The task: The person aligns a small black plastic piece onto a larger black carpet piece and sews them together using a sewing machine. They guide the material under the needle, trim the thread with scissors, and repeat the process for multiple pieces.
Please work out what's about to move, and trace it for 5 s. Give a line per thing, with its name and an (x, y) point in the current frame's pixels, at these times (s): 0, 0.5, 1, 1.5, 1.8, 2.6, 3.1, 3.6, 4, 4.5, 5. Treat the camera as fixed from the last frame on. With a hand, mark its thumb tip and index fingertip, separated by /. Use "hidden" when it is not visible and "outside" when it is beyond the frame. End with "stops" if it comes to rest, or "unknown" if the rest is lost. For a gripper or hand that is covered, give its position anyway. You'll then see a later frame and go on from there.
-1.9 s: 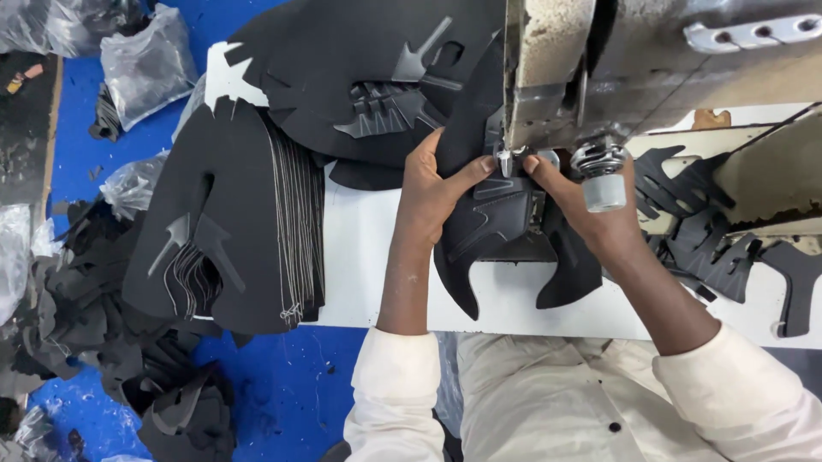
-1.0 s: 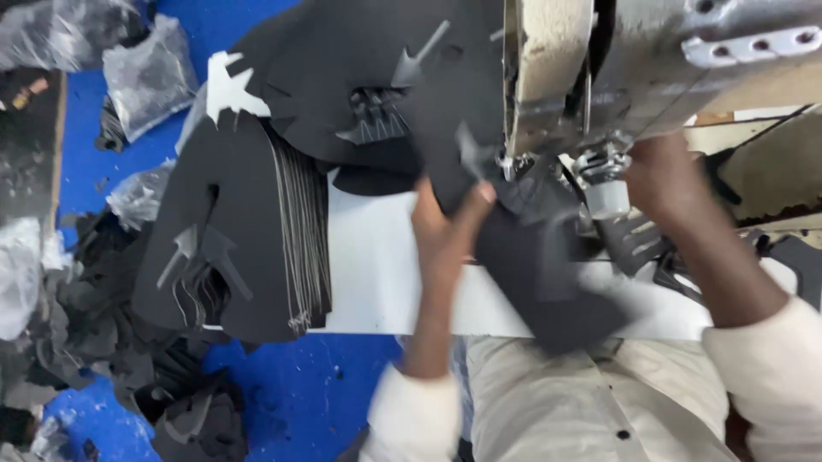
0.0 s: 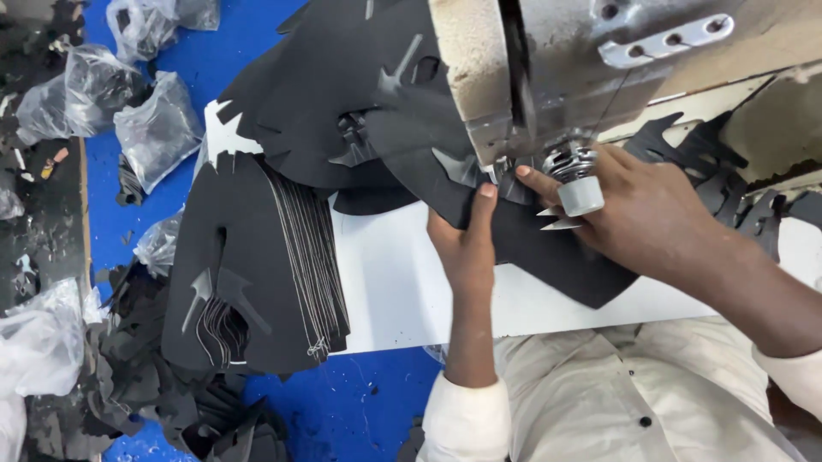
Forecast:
black fabric shoe upper with grey trim: (507, 205) (508, 216) (530, 199) (540, 217) (544, 218) (541, 221) (538, 222) (536, 218) (548, 219) (549, 213) (501, 178)
thread snips: (563, 219) (549, 226) (580, 160) (578, 146) (574, 147) (567, 141) (573, 141) (582, 135) (570, 142) hidden hidden
left hand: (488, 187)/(474, 176) (466, 162)/(417, 117) (517, 177)/(510, 168) (523, 177)/(515, 167) (521, 181)/(518, 170) (514, 181)/(511, 170) (518, 184)/(517, 172) (519, 194)/(524, 173) (513, 195)/(513, 174) (522, 191)/(522, 176) (535, 213)/(528, 179)
right hand: (573, 213)/(522, 171) (553, 234)/(529, 164) (582, 169)/(579, 136) (558, 173)/(559, 149) (553, 166)/(551, 131) (551, 168)/(548, 149) (554, 168)/(551, 145) (560, 153)/(553, 136) (561, 163)/(554, 137) (566, 144)/(558, 126) (549, 158)/(532, 130)

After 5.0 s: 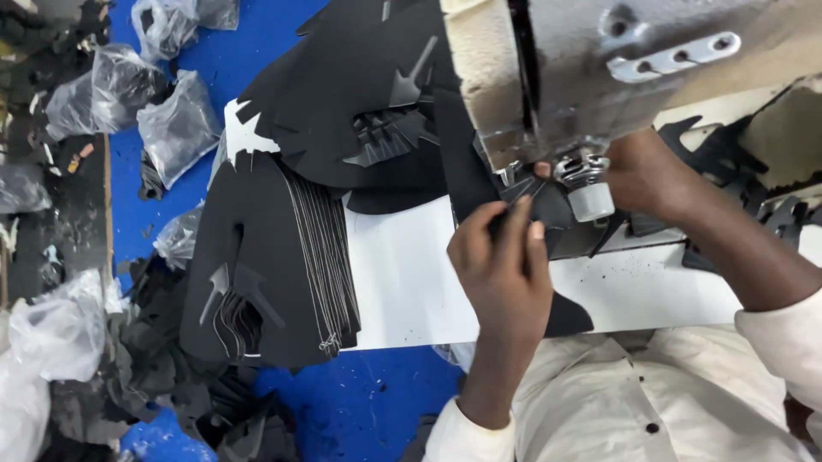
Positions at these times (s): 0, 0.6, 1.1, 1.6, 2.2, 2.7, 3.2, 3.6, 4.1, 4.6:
black fabric shoe upper with grey trim: (507, 193) (496, 178) (539, 173) (593, 154) (578, 155) (584, 159) (517, 171) (514, 178) stops
thread snips: hidden (577, 184) (564, 211) (522, 230) (529, 228) (531, 230) hidden hidden hidden hidden
left hand: (540, 228)/(533, 194) (504, 185)/(472, 157) (493, 165)/(485, 98) (501, 135)/(523, 120) (507, 136)/(534, 119) (508, 135)/(534, 117) (514, 181)/(486, 140) (506, 175)/(480, 129) (509, 174)/(485, 132) (509, 169)/(487, 126)
right hand: (556, 173)/(539, 145) (583, 202)/(539, 170) (587, 221)/(522, 189) (540, 240)/(507, 183) (550, 242)/(509, 187) (554, 233)/(510, 187) (588, 154)/(582, 120) (544, 163)/(553, 159) stops

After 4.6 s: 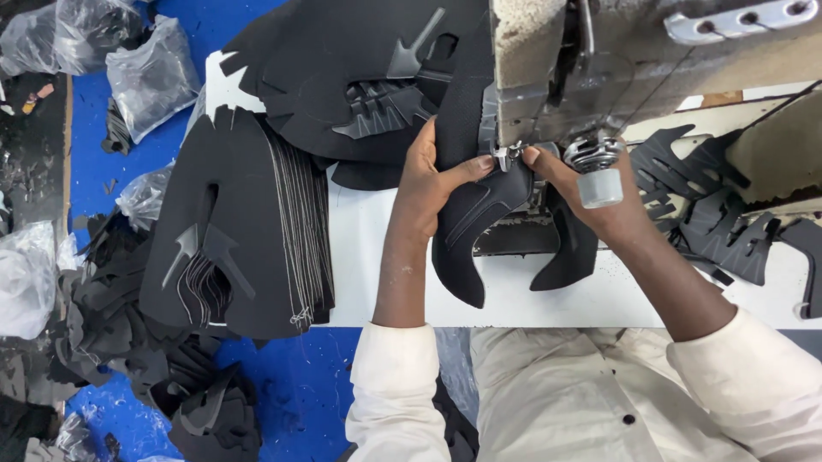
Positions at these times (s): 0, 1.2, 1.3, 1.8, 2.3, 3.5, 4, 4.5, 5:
black fabric shoe upper with grey trim: (488, 173) (511, 157) (513, 152) (476, 114) (538, 182) stops
black fabric shoe upper with arrow marks: (218, 225) (218, 225) (218, 225) (218, 225) (218, 225) hidden (456, 279) (468, 283) (478, 284)
thread snips: hidden hidden hidden hidden hidden (639, 286) (591, 277) (541, 268) (489, 259)
left hand: (490, 161)/(472, 115) (490, 176)/(468, 149) (488, 168)/(466, 142) (468, 115)/(454, 102) (470, 213)/(450, 191) unknown
right hand: (529, 158)/(536, 159) (569, 203)/(586, 184) (567, 197)/(587, 185) (583, 125)/(580, 108) (618, 300)/(599, 310) (633, 290)/(617, 266) (675, 177)/(683, 172) unknown

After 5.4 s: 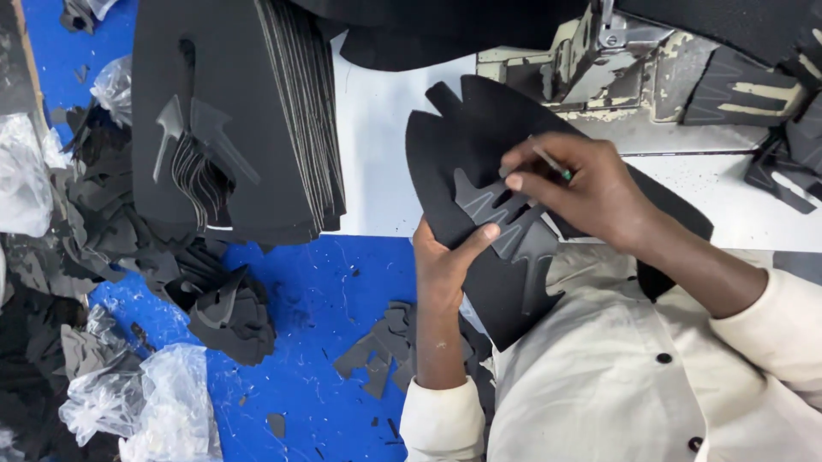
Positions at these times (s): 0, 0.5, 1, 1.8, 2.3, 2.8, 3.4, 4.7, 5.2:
black fabric shoe upper with arrow marks: (527, 205) (530, 197) (530, 192) (530, 174) (525, 181) (528, 180) (515, 175) (532, 176) (521, 203)
small dark pronged plastic piece: (501, 216) (499, 210) (496, 215) (497, 224) (498, 225) (499, 226) (495, 234) (508, 254) (502, 253)
thread snips: (551, 160) (577, 176) (573, 180) (571, 206) (568, 204) (567, 204) (567, 232) (564, 223) (562, 221)
left hand: (497, 228)/(471, 194) (492, 228)/(468, 203) (493, 236)/(469, 208) (493, 243)/(473, 221) (495, 243)/(475, 223) (495, 245)/(477, 226) (467, 229)/(455, 221) (485, 241)/(469, 230) (466, 237)/(459, 229)
right hand: (517, 183)/(513, 165) (539, 219)/(529, 175) (535, 215)/(527, 181) (537, 235)/(524, 190) (534, 232)/(522, 191) (534, 238)/(519, 191) (530, 244)/(519, 196) (524, 235)/(522, 218) (520, 233)/(520, 218)

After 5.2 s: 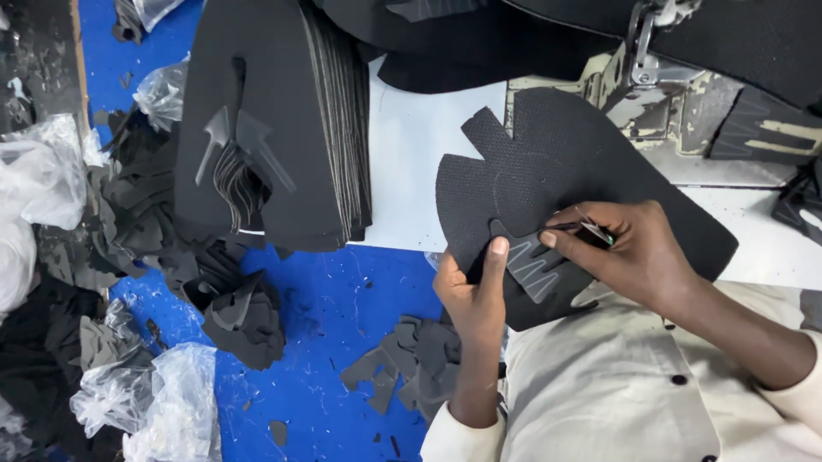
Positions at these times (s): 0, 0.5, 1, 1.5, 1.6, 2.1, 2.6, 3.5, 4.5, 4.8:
black fabric shoe upper with grey trim: (642, 23) (642, 23) (642, 23) (642, 23) (642, 23) (642, 23) (642, 23) (642, 23) outside outside
black fabric shoe upper with arrow marks: (565, 199) (535, 270) (626, 213) (602, 182) (605, 182) (588, 188) (591, 188) (637, 178) (652, 125) (652, 125)
small dark pronged plastic piece: (533, 261) (513, 354) (571, 218) (565, 173) (577, 170) (572, 170) (586, 166) (649, 157) (657, 102) (657, 102)
thread snips: (593, 232) (752, 255) (793, 137) (718, 158) (705, 161) (643, 178) (638, 177) (701, 91) hidden hidden
left hand: (499, 242)/(492, 236) (513, 291)/(510, 235) (588, 170)/(599, 152) (581, 124)/(588, 108) (587, 121)/(590, 104) (587, 112)/(589, 96) (593, 114)/(593, 98) (619, 96)/(594, 60) outside outside
right hand: (552, 242)/(552, 228) (628, 254)/(669, 167) (696, 142)/(701, 105) (695, 105)/(697, 73) (721, 87)/(710, 40) (675, 162)/(633, 105) (687, 175)/(632, 91) (715, 126)/(675, 46) outside outside

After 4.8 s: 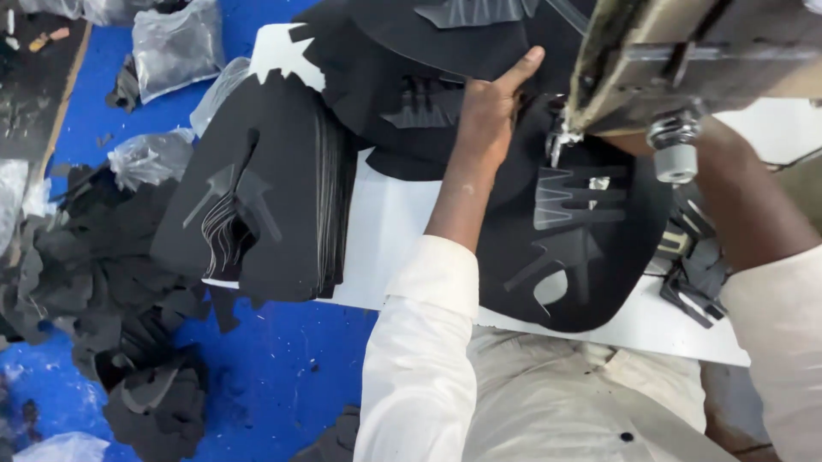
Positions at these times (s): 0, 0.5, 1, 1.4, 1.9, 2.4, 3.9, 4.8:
black fabric shoe upper with grey trim: (488, 28) (498, 36) (411, 78) (454, 88) (498, 58) stops
black fabric shoe upper with arrow marks: (572, 218) (572, 218) (572, 218) (572, 218) (580, 243) (591, 243) (591, 252) (576, 241)
small dark pronged plastic piece: (572, 196) (572, 196) (572, 196) (572, 196) (577, 224) (569, 213) (566, 240) (557, 216)
thread snips: hidden (551, 103) (699, 187) (679, 225) (635, 217) (619, 208) (666, 209) (579, 221)
left hand: (535, 58)/(531, 43) (548, 59)/(550, 55) (432, 116)/(434, 111) (464, 148)/(464, 164) (550, 231)/(567, 198) (562, 219)/(564, 198) (529, 242)/(567, 205) (543, 234)/(573, 197)
right hand: (593, 134)/(582, 115) (604, 101)/(575, 86) (664, 194)/(672, 187) (646, 225)/(653, 199) (620, 234)/(628, 194) (594, 222)/(603, 199) (632, 211)/(634, 186) (613, 238)/(575, 192)

